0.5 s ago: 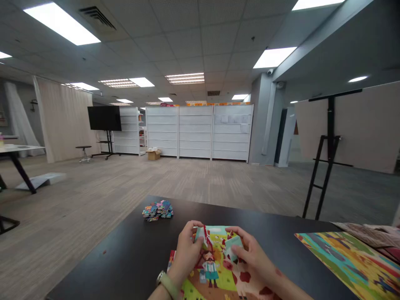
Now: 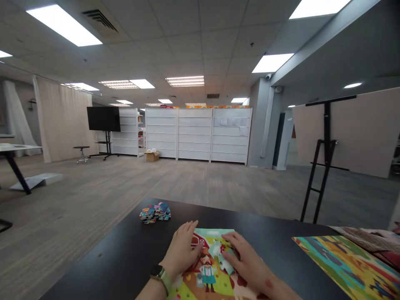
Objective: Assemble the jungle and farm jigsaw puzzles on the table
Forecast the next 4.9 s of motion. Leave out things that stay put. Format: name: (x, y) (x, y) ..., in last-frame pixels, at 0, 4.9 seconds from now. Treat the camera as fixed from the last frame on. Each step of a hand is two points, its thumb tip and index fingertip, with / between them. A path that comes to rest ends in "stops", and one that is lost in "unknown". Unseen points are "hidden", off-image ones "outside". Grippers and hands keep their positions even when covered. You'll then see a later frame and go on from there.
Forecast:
left hand: (200, 243)/(199, 222) (228, 254)/(223, 205)

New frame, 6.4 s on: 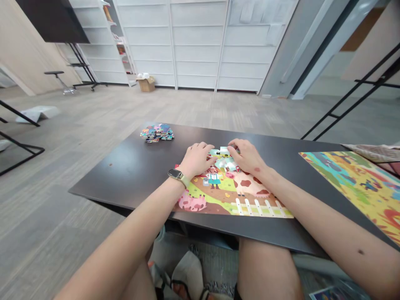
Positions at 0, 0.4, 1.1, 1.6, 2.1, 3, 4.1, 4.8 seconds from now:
farm jigsaw puzzle: (227, 188) (227, 188) (224, 180) (219, 176) (218, 176) (215, 173) (217, 169) (217, 166)
left hand: (217, 158)/(216, 149) (210, 145)/(214, 143) (204, 161)/(209, 156) (196, 168)/(206, 159) (215, 164)/(220, 153) (209, 163)/(212, 161) (196, 144)/(196, 145) (201, 137)/(202, 138)
right hand: (229, 147)/(228, 149) (231, 146)/(236, 156) (242, 141)/(243, 155) (222, 163)/(225, 167) (229, 153)/(233, 165) (226, 161)/(225, 159) stops

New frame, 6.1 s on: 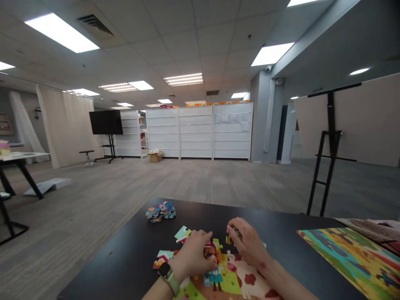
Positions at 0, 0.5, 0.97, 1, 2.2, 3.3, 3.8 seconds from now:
stack of red and pale blue puzzle pieces: (162, 258) (162, 258) (162, 258) (162, 258) (166, 262) (186, 235) (198, 232)
stack of green puzzle pieces: (231, 236) (229, 244) (233, 246) (232, 246) (224, 233) stops
left hand: (216, 271)/(214, 234) (207, 237)/(213, 229) (218, 253)/(224, 237) (219, 252)/(224, 238) (168, 279)/(180, 249) (185, 243)/(190, 228) (198, 246)/(202, 233)
right hand: (230, 225)/(230, 233) (233, 235)/(221, 233) (234, 233)/(225, 225) (234, 236)/(225, 225) (230, 229)/(226, 217) (231, 231)/(225, 226) (265, 263)/(253, 246)

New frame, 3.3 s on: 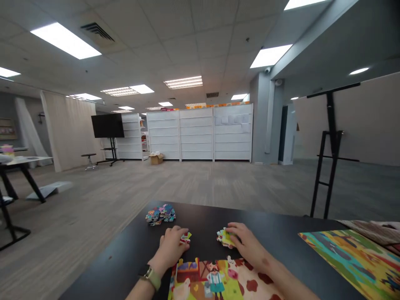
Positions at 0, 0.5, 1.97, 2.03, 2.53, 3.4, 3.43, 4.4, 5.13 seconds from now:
farm jigsaw puzzle: (222, 282) (222, 282) (225, 289) (224, 290) (221, 288) (214, 289) (214, 289) (209, 284) (209, 283)
stack of red and pale blue puzzle pieces: (185, 238) (197, 235) stops
left hand: (185, 247)/(189, 231) (198, 250)/(202, 236) (184, 255)/(193, 252) (183, 257)/(195, 252) (190, 255)/(199, 246) (206, 261)/(206, 241) (207, 262)/(207, 241) (189, 295)/(196, 257) (199, 278)/(202, 254)
right hand: (231, 234)/(225, 229) (265, 267)/(253, 249) (252, 237)/(249, 234) (250, 240)/(246, 236) (248, 265)/(246, 256) (229, 271)/(227, 263) (229, 272)/(227, 262) (220, 274)/(215, 253) (219, 275)/(214, 255)

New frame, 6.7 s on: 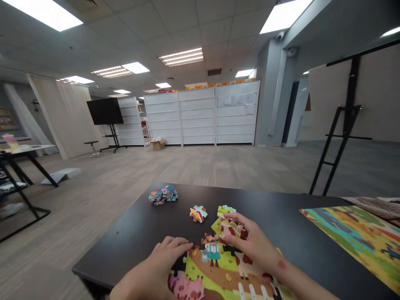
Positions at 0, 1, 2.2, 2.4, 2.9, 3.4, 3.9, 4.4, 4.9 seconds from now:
farm jigsaw puzzle: (224, 250) (220, 247) (221, 244) (222, 243) (223, 240) (218, 250) (226, 243) stops
bunch of pink pig puzzle pieces: (186, 287) (195, 268) (186, 244) (184, 250) (183, 251) (200, 248) (201, 238) (200, 237) hidden
left hand: outside/(195, 246) (195, 299)/(201, 245) (187, 251)/(196, 242) (187, 264)/(193, 229) (186, 261)/(192, 254) (206, 257)/(209, 253) (211, 240)/(207, 241) (212, 240)/(206, 240) (216, 229)/(219, 230)
right hand: (224, 235)/(222, 217) (219, 246)/(216, 233) (220, 248)/(216, 232) (219, 247)/(216, 232) (220, 240)/(217, 227) (222, 259)/(214, 247) (223, 243)/(221, 239) (223, 235)/(222, 231) (220, 247)/(217, 231)

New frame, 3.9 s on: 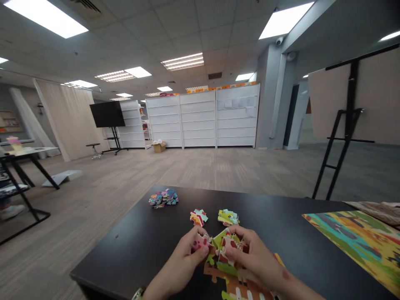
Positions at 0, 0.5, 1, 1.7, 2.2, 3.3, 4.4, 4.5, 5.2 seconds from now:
farm jigsaw puzzle: (226, 248) (225, 247) (224, 247) (226, 243) (224, 248) (225, 246) (231, 259) (231, 260) (227, 254)
left hand: (211, 245)/(207, 246) (212, 245)/(206, 245) (216, 233)/(219, 234) (215, 274)/(216, 233) (215, 272)/(219, 224) (212, 238)/(214, 224) (216, 281)/(217, 231) (218, 285)/(218, 233) (219, 258)/(219, 223)
right hand: (223, 249)/(221, 244) (223, 240)/(223, 235) (220, 253)/(217, 235) (224, 246)/(220, 227) (220, 258)/(214, 232) (220, 263)/(214, 230) (236, 281)/(221, 236) (236, 286)/(220, 237) (234, 283)/(219, 227)

